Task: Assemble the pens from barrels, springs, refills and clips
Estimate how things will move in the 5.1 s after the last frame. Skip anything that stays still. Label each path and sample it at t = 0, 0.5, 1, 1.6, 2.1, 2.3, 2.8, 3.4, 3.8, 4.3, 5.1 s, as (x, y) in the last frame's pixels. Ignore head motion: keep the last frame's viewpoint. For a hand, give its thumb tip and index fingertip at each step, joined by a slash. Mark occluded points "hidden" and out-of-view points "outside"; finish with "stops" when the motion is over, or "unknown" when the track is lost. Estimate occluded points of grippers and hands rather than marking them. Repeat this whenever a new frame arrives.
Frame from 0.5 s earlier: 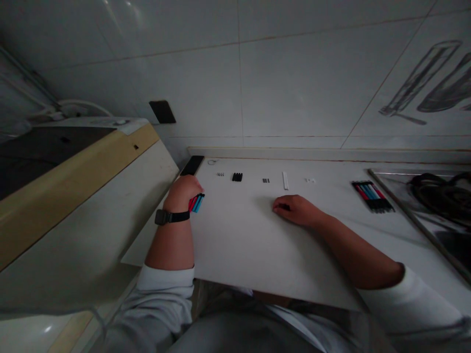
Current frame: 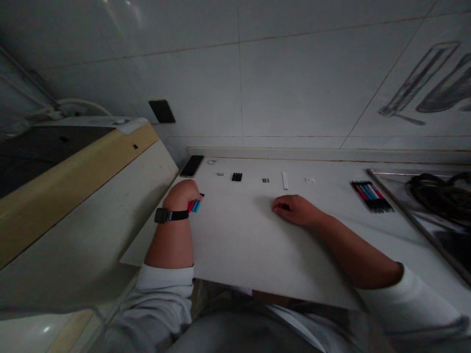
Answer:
blue pen barrel with black clip: (199, 203) (210, 204) (240, 202) (262, 195) (257, 186) (256, 186) (257, 189) (260, 195) (262, 197) (266, 197) (273, 196)
small white clicker piece: hidden hidden hidden hidden hidden hidden (315, 181) (280, 189) (274, 193) hidden hidden
left hand: (201, 200)/(195, 200) (214, 203)/(211, 204) (234, 205)/(236, 204) (262, 199)/(263, 196) (259, 187)/(258, 188) (257, 191)/(257, 189) (258, 194)/(258, 192) (262, 198)/(264, 196) (264, 201)/(266, 198) (267, 202)/(268, 200) (269, 208)/(266, 209)
right hand: (276, 210)/(274, 212) (276, 210)/(274, 212) (275, 210)/(273, 210) (273, 202)/(270, 201) (293, 184)/(291, 181) (320, 178)/(320, 174) (318, 182)/(318, 183) (283, 189)/(284, 189) (277, 196)/(273, 196) stops

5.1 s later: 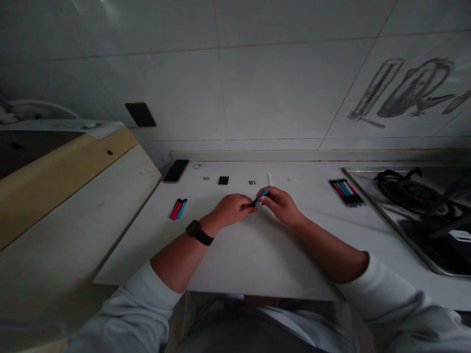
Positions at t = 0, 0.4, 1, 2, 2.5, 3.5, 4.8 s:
blue pen barrel with black clip: (260, 197) (271, 190) (276, 209) (283, 217) stops
black pen grip section: (227, 180) (227, 180) (227, 180) (227, 180) (232, 180) (263, 186) (256, 193)
silver pen tip: hidden hidden hidden hidden (204, 175) (245, 185) (248, 193)
left hand: (256, 210)/(253, 211) (242, 189)/(233, 205) (203, 175)/(201, 155) (208, 183)/(210, 181) (207, 173)/(208, 173) (247, 186)/(244, 185) (250, 195)/(248, 193)
right hand: (260, 197)/(258, 197) (271, 189)/(265, 187) (278, 211)/(275, 211) (254, 194)/(255, 192) (238, 181)/(234, 182) (262, 188)/(260, 186) (261, 195)/(256, 195)

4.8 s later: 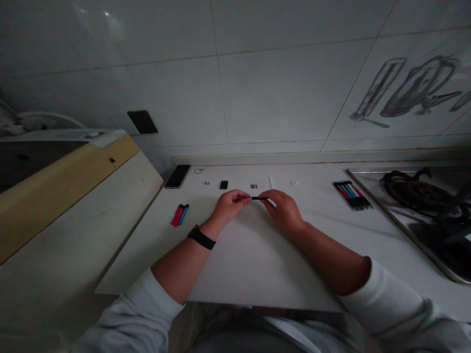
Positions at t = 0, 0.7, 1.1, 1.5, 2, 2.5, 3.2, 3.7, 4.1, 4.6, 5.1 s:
black pen grip section: (258, 198) (256, 196) (255, 198) (255, 199) (250, 200) (242, 187) (244, 189) (251, 196) (252, 198) (254, 198) (252, 203)
small metal spring: hidden hidden hidden hidden hidden (257, 186) (260, 185) (262, 192) (261, 196) (261, 197) hidden
left hand: (251, 200)/(249, 198) (249, 198)/(248, 197) (249, 199)/(248, 197) (250, 200)/(249, 199) (251, 203)/(252, 199) (239, 191)/(242, 191) (242, 193)/(243, 192) (248, 200)/(249, 197) (249, 202)/(250, 199) (249, 202)/(251, 199) (253, 206)/(256, 204)
right hand: (263, 200)/(258, 199) (262, 201)/(259, 194) (261, 201)/(260, 198) (261, 198)/(261, 203) (258, 199)/(255, 196) (265, 185)/(258, 185) (263, 185)/(261, 187) (264, 192)/(263, 192) (263, 197)/(260, 196) (263, 197)/(260, 197) (257, 204)/(252, 201)

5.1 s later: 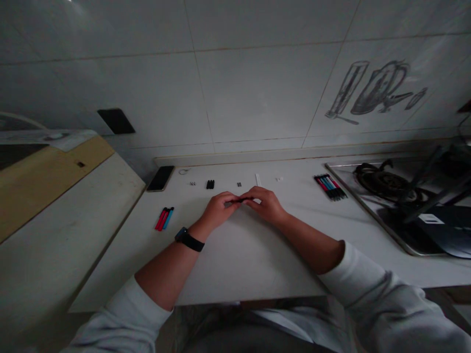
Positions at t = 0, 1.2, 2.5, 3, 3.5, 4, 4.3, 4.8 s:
blue pen barrel with black clip: (272, 217) (272, 217) (272, 217) (272, 217) (272, 217) (265, 205) (266, 184) (264, 186)
white pen refill: hidden (261, 187) (250, 194) (251, 201) (246, 185) (244, 183) (248, 182) (250, 189)
left hand: (240, 204)/(243, 202) (236, 201)/(240, 199) (236, 200)/(239, 197) (241, 205)/(244, 202) (232, 198)/(235, 194) stops
right hand: (243, 201)/(239, 199) (266, 197)/(263, 198) (255, 194)/(251, 195) (250, 204)/(244, 201) (264, 188)/(264, 189) (262, 209)/(261, 208) (260, 187)/(261, 186) (260, 188)/(258, 187)

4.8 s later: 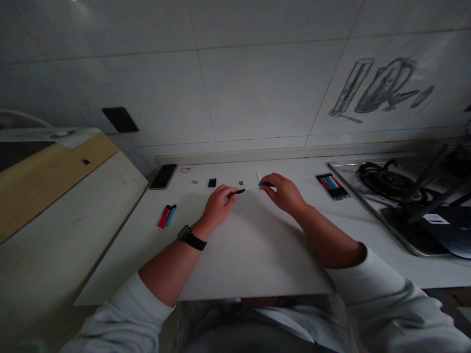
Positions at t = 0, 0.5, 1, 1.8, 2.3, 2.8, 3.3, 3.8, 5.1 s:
blue pen barrel with black clip: (266, 184) (263, 190) (257, 197) (257, 197) (258, 198) (258, 196) (258, 197) (257, 190) (271, 179)
black pen grip section: (240, 192) (241, 194) (245, 198) (245, 197) (244, 198) (244, 196) (245, 197) (242, 194) (261, 190)
left hand: (236, 195)/(240, 192) (238, 197)/(241, 194) (241, 199)/(245, 199) (239, 197)/(241, 197) (239, 196)/(239, 202) (241, 199)/(240, 199) (240, 198)/(240, 202) (238, 197)/(237, 197) (236, 194)/(244, 197)
right hand: (262, 186)/(260, 185) (259, 191)/(257, 190) (253, 199)/(251, 198) (252, 199)/(250, 197) (252, 198)/(251, 197) (252, 198)/(252, 197) (252, 198)/(251, 197) (256, 192)/(257, 188) (277, 170)/(283, 167)

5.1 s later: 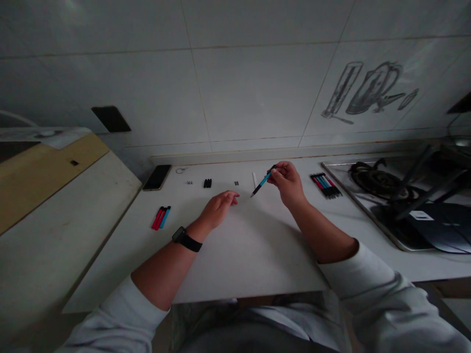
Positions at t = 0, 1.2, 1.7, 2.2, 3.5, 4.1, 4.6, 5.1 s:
blue pen barrel with black clip: (266, 178) (313, 174) (308, 180) (314, 184) stops
black pen grip section: (256, 190) hidden hidden (322, 194) stops
left hand: (231, 194)/(239, 197) (234, 197)/(240, 199) (234, 197)/(240, 200) (234, 197)/(240, 200) (236, 197)/(242, 201) (237, 197)/(240, 197) (179, 174)/(176, 157) unknown
right hand: (272, 170)/(278, 167) (311, 178)/(308, 175) (310, 179)/(309, 177) (320, 176)/(323, 175) (316, 184)/(312, 178) (311, 157)/(310, 152) (240, 216)/(240, 219) (242, 216)/(241, 218)

